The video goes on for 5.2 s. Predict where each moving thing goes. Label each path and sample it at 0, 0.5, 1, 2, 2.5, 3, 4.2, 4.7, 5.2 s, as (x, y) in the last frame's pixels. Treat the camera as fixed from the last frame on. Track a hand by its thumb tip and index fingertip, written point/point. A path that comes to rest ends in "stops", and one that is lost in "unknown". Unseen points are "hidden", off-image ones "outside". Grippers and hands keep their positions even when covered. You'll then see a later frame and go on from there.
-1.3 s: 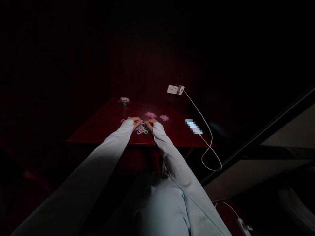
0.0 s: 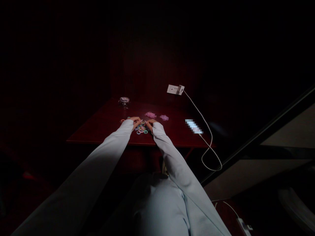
right hand: (145, 121)/(144, 125) (145, 121)/(144, 125) (145, 121)/(144, 125) (145, 122)/(145, 126) (149, 120)/(148, 123) (154, 119)/(153, 122) (145, 123)/(145, 127) stops

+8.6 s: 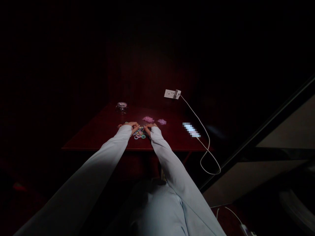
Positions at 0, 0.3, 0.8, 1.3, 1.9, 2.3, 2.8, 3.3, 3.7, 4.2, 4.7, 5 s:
right hand: (143, 126)/(143, 130) (143, 126)/(142, 129) (145, 124)/(144, 127) (154, 125)/(153, 126) (152, 124)/(153, 125) (154, 124)/(154, 123) (150, 126)/(150, 123) (149, 127)/(146, 123) (153, 128)/(149, 122) (150, 127)/(146, 126) (144, 129)/(141, 128) (140, 129)/(137, 127)

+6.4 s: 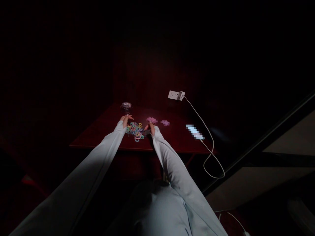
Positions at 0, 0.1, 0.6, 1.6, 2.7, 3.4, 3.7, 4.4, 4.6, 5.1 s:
left hand: (128, 114)/(132, 120) (130, 118)/(133, 119) (130, 120)/(136, 120) (136, 129)/(136, 127) (134, 127)/(133, 124) (132, 127)/(129, 126) (133, 127)/(132, 126) (133, 124)/(134, 124) (136, 128)/(136, 125) (133, 125)/(134, 124)
right hand: (147, 118)/(141, 131) (145, 119)/(140, 133) (140, 125)/(136, 130) (144, 124)/(140, 127) (158, 125)/(158, 122) (178, 128)/(181, 124) (151, 128)/(153, 124) (142, 130)/(141, 128) (145, 126)/(142, 124) (138, 132)/(137, 124)

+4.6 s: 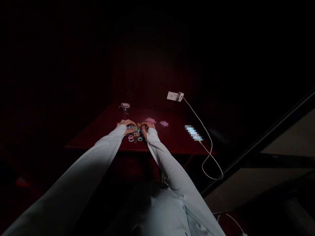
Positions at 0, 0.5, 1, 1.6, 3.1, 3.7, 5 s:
right hand: (144, 127)/(141, 125) (136, 133)/(136, 125) (137, 132)/(135, 129) (140, 130)/(139, 131) (139, 129)/(138, 128) (140, 127)/(140, 129) (135, 133)/(136, 132)

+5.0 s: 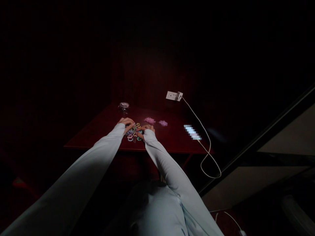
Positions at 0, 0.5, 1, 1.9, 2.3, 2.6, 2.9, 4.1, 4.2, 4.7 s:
right hand: (134, 133)/(135, 132) (136, 132)/(136, 133) (137, 129)/(138, 130) (137, 128)/(137, 130) (138, 127)/(137, 129) (135, 129)/(135, 131) (135, 130)/(136, 131) (137, 128)/(137, 129) stops

